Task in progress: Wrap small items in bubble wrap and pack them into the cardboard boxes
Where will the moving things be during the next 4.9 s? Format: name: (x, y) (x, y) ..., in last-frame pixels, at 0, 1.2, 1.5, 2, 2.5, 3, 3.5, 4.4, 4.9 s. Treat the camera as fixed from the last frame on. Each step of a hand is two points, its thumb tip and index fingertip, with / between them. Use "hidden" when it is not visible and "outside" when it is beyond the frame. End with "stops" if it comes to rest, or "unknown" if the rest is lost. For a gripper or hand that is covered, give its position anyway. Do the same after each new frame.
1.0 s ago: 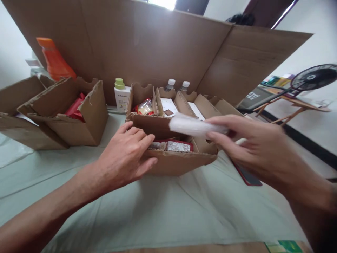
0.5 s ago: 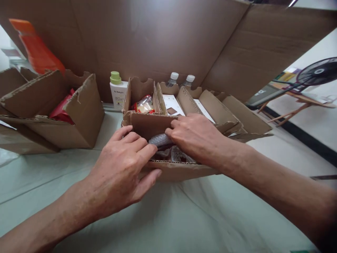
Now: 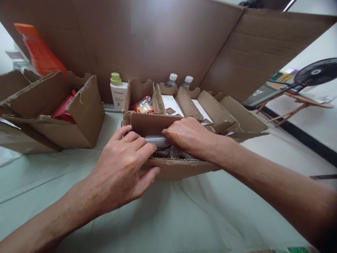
small bubble-wrapped item: (160, 142) (145, 166) (125, 169) (84, 175) (52, 169) (75, 148) (99, 108) hidden hidden
cardboard box with red-and-white pouch: (168, 151) (151, 207) (122, 150) (72, 207) (42, 186) (69, 157) (102, 115) (100, 108) (100, 108)
cardboard box with red snack packets: (62, 114) (62, 114) (62, 114) (62, 114) (62, 114) (62, 114) (62, 114) (62, 114) (57, 190)
left hand: (155, 163)/(152, 157) (110, 227)/(108, 209) (77, 206)/(67, 161) (63, 247)/(42, 209) outside/(18, 244) (100, 229)/(72, 202) (122, 159)/(115, 142) (93, 250)/(103, 228) outside
right hand: (171, 136)/(169, 138) (174, 224)/(174, 190) (161, 199)/(166, 174) (128, 206)/(134, 168) (109, 151)/(122, 125) (120, 152)/(120, 140) (131, 149)/(129, 143) (53, 127)/(49, 110) (79, 232)/(77, 221)

